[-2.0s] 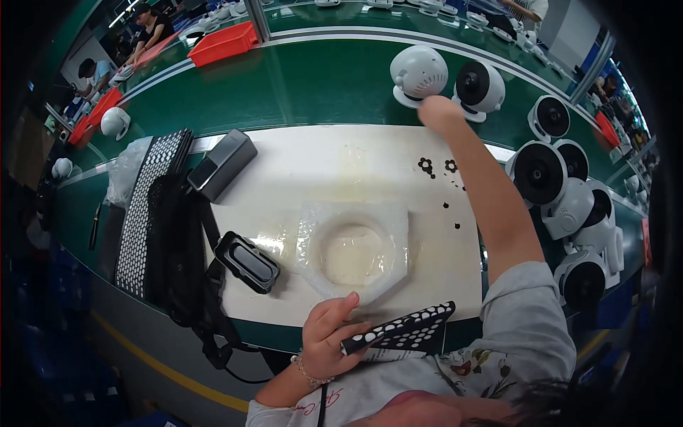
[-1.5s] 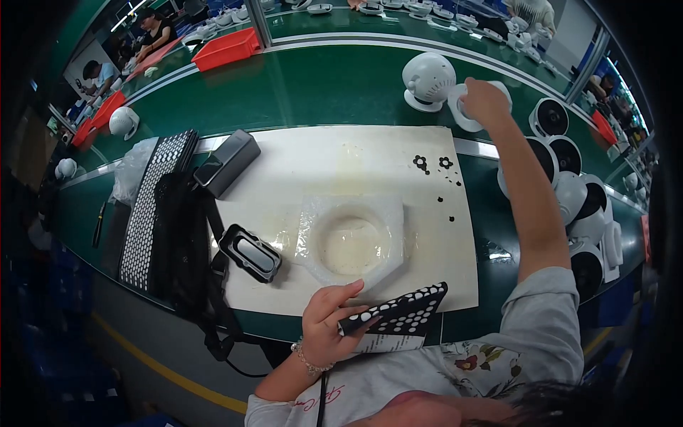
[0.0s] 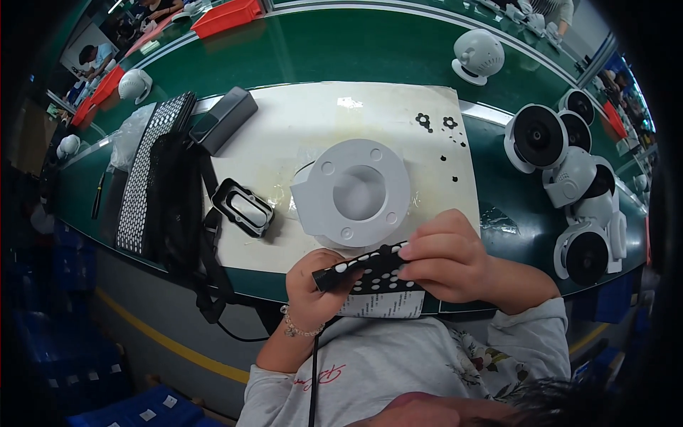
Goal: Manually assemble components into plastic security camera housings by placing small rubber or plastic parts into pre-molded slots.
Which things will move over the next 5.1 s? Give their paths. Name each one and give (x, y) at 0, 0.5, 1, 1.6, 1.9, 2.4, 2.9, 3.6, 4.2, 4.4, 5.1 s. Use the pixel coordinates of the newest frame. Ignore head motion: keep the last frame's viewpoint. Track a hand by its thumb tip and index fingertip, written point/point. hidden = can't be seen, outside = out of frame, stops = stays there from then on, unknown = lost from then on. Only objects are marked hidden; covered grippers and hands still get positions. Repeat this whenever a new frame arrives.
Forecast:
black adhesive rubber pad sheet: (374, 278) (368, 284) (387, 272) (387, 272) (389, 271) (385, 278) (383, 281) (380, 278) (368, 280) (386, 274) (384, 279)
white security camera housing: (352, 193) (352, 193) (351, 196) (339, 192) (334, 196) (324, 199) (320, 205) (298, 207) (320, 202) (305, 203) (243, 129)
left hand: (357, 273)/(345, 269) (363, 279)/(356, 271) (357, 269)/(353, 256) (357, 269)/(352, 259) (359, 269)/(352, 258) (357, 269)/(351, 258) (356, 265)/(348, 259) (355, 265)/(348, 256) (356, 263)/(345, 255) (355, 263)/(344, 257) (351, 279)/(345, 266)
right hand: (406, 269)/(407, 264) (401, 289)/(396, 293) (392, 155)/(383, 104) (393, 182)/(365, 152) (357, 171)/(338, 115) (380, 207)/(356, 193) (367, 236)/(367, 231) (375, 241)/(364, 231) (384, 265)/(385, 256) (398, 224)/(405, 215) (424, 151)/(403, 134)

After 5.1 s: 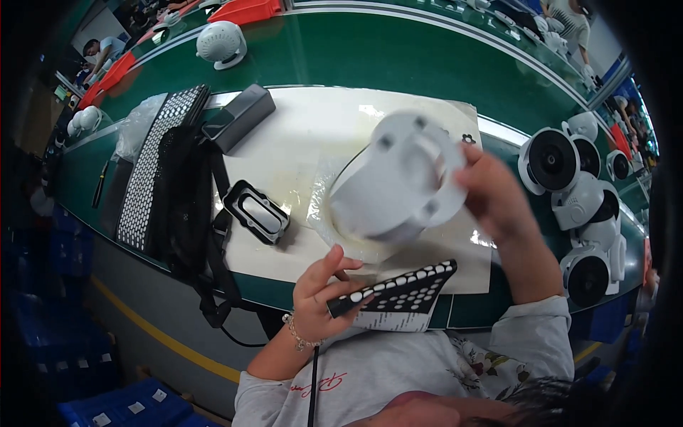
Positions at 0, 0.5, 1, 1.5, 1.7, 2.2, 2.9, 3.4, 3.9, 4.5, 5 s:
black adhesive rubber pad sheet: (399, 295) (399, 296) (397, 295) (402, 302) (404, 304) (398, 297) (388, 289) (386, 290) (386, 289) (402, 287) (399, 288)
white security camera housing: (397, 179) (487, 59) (524, 84) stops
white security camera housing: (549, 161) (549, 161) (549, 161) (551, 154) (544, 160) (373, 203) (378, 204) (378, 204) (378, 204) (375, 209) (377, 213)
right hand: (453, 172)/(431, 152) (463, 96)/(466, 99) (516, 198)/(527, 182) (527, 185)/(536, 175) (535, 180)/(541, 171) (428, 169)/(413, 168) (434, 275)/(437, 239) (432, 272)/(440, 271) (415, 315)/(418, 316) (421, 176)/(436, 92) (431, 200)/(430, 146)

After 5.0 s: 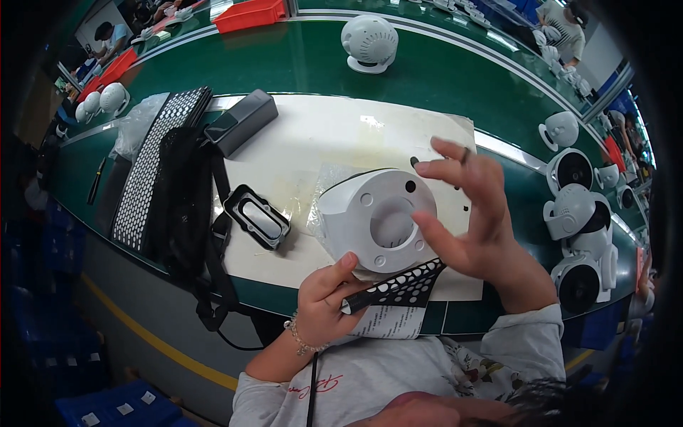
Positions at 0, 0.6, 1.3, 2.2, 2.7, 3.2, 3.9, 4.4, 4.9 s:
black adhesive rubber pad sheet: (397, 295) (394, 301) (389, 303) (389, 300) (381, 302) (394, 295) (397, 296) stops
white security camera housing: (378, 221) (365, 224) (380, 223) (377, 222) (381, 219) (381, 219) (383, 221) (390, 210) (443, 65)
left hand: (366, 295)/(365, 284) (368, 292)/(367, 284) (364, 294)/(369, 281) (365, 293)/(368, 282) (363, 292)/(365, 282) (362, 288)/(362, 278) (365, 287)/(360, 256) (362, 299)/(366, 286) (364, 306)/(370, 290)
right hand: (433, 210)/(436, 159) (403, 225)/(372, 198) (399, 270)/(402, 258) (398, 284)/(395, 262) (392, 287)/(392, 276) (431, 258)/(434, 255) (433, 256)/(436, 245) (438, 208)/(423, 191) (436, 95)/(430, 89)

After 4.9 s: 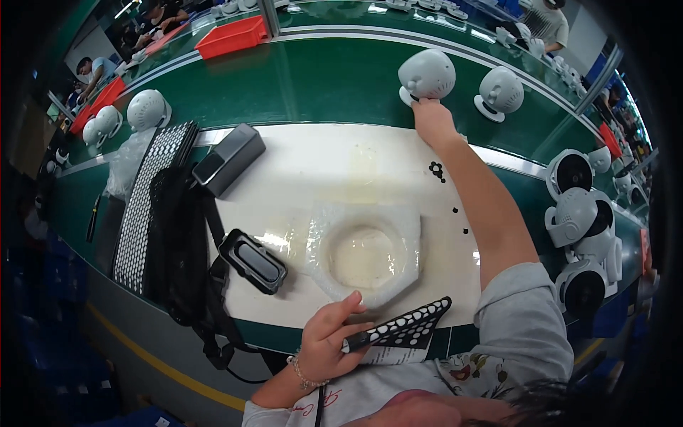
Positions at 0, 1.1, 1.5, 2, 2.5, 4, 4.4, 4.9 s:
black adhesive rubber pad sheet: (401, 329) (401, 332) (397, 344) (388, 353) (374, 349) (389, 339) (406, 333) (404, 332)
white security camera housing: (427, 76) (468, 113) stops
white security camera housing: (499, 92) (383, 222) (371, 268) (371, 268) (371, 268) (371, 268) (369, 267) (374, 258)
right hand: (423, 109)/(416, 103) (445, 185)/(428, 185) (407, 326)/(406, 301) (387, 357)/(381, 344) (388, 355)/(388, 354) (414, 335)/(432, 333) (411, 229)/(433, 154) (406, 247)/(403, 210)

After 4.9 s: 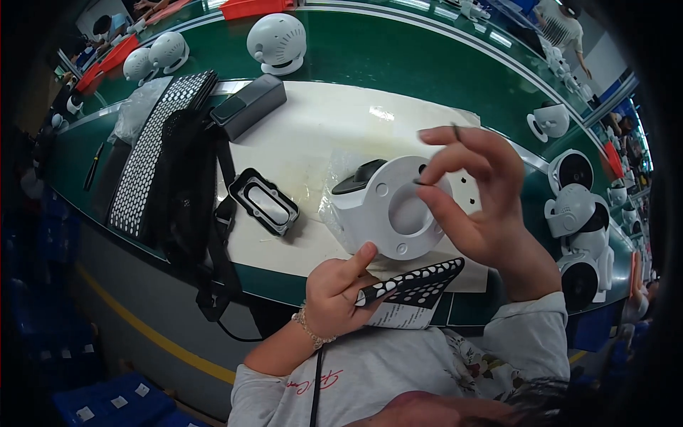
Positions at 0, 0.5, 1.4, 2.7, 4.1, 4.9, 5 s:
black adhesive rubber pad sheet: (412, 290) (405, 295) (394, 294) (411, 291) (409, 304) (397, 293) (397, 290)
white security camera housing: (391, 208) (379, 212) (395, 207) (409, 208) (580, 141) stops
white security camera housing: (276, 43) (276, 43) (276, 43) (276, 43) (436, 78) (395, 201) (395, 201)
left hand: (379, 286)/(375, 278) (379, 289)/(371, 281) (379, 283)/(370, 275) (378, 288)/(370, 275) (376, 312)/(387, 287) (362, 290)/(342, 284) (364, 290)/(344, 280)
right hand: (431, 188)/(443, 135) (415, 219)/(388, 190) (407, 284)/(406, 268) (446, 224)/(423, 202) (451, 64)/(450, 62) (438, 280)/(456, 249) (441, 274)/(456, 237)

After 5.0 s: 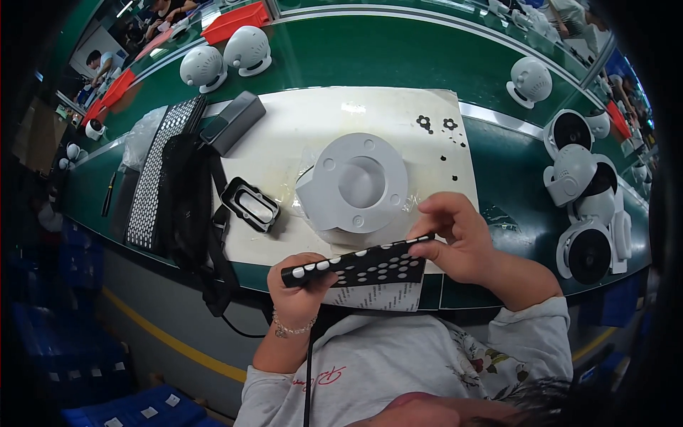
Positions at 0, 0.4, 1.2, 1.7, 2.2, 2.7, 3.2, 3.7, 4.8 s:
black adhesive rubber pad sheet: (367, 271) (367, 266) (388, 264) (388, 259) (387, 263) (381, 267) (380, 269) (378, 266) (385, 265)
left hand: (338, 275)/(319, 266) (337, 269)/(322, 264) (360, 267)/(343, 260) (360, 265)/(348, 253) (361, 264)/(351, 253) (360, 260)/(355, 251) (363, 260)/(351, 253) (363, 258)/(350, 250) (360, 261)/(339, 265)
right hand: (412, 253)/(419, 213) (419, 245)/(437, 224) (407, 182)/(427, 109) (392, 159)/(387, 96) (353, 175)/(332, 112) (380, 212)/(371, 186) (377, 222)/(381, 220) (388, 246)/(383, 219) (409, 216)/(410, 201)

